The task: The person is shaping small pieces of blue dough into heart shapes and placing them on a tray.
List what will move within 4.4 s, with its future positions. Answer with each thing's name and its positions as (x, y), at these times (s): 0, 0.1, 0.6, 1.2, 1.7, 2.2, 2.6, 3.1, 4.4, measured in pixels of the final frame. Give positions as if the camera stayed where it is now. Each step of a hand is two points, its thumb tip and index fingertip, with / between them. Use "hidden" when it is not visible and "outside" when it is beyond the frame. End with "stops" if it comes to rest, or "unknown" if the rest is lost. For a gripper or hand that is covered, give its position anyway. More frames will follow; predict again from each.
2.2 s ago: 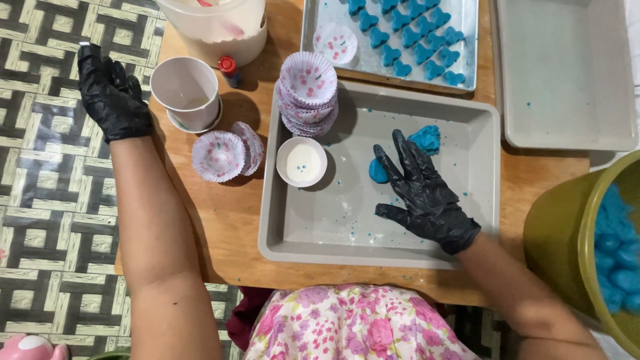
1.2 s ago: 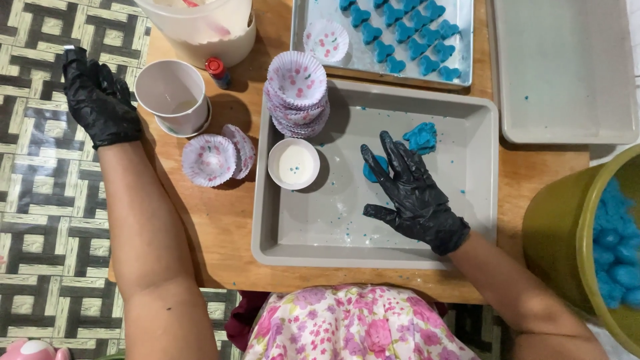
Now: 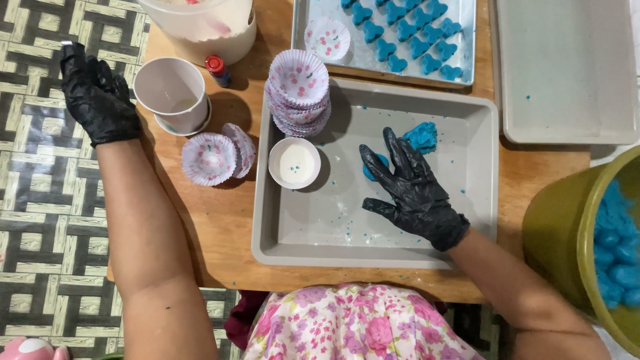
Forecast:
right hand: (363, 202)/(365, 153) (363, 200)/(364, 153) (366, 196)/(370, 147) (368, 197)/(374, 146) (365, 202)/(363, 152) (358, 211)/(358, 158) (356, 215)/(354, 162) (362, 208)/(363, 152) (370, 197)/(369, 145)

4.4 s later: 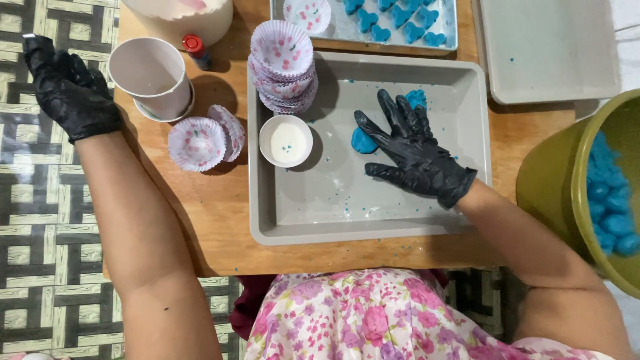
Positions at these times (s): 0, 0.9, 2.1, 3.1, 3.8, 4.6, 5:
small metal dough cutter: (29, 36) (29, 34) (30, 42) hidden (383, 135) (375, 137) hidden
left hand: (35, 53)/(36, 42) (48, 55)/(37, 37) (38, 58)/(36, 43) (82, 61)/(18, 44) (388, 151)/(394, 116) (376, 146)/(377, 120) (374, 145)/(375, 121)
right hand: (364, 168)/(358, 115) (360, 179)/(353, 122) (359, 177)/(352, 122) (420, 168)/(416, 84) (431, 155)/(433, 120) (414, 158)/(432, 120) (409, 157)/(429, 121)

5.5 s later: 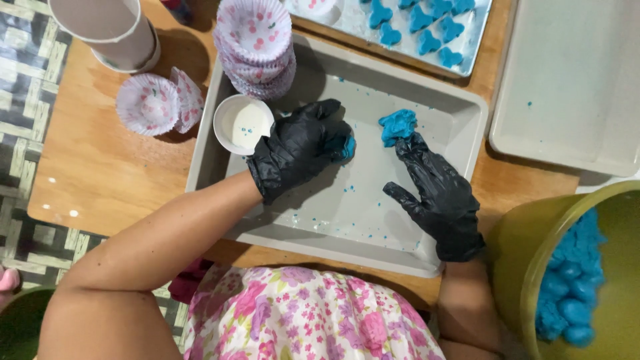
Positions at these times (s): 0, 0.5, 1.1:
left hand: (341, 155)/(348, 134) (344, 148)/(336, 108) (344, 127)/(333, 99)
right hand: (379, 191)/(401, 149) (387, 183)/(401, 149) (388, 182)/(399, 148)

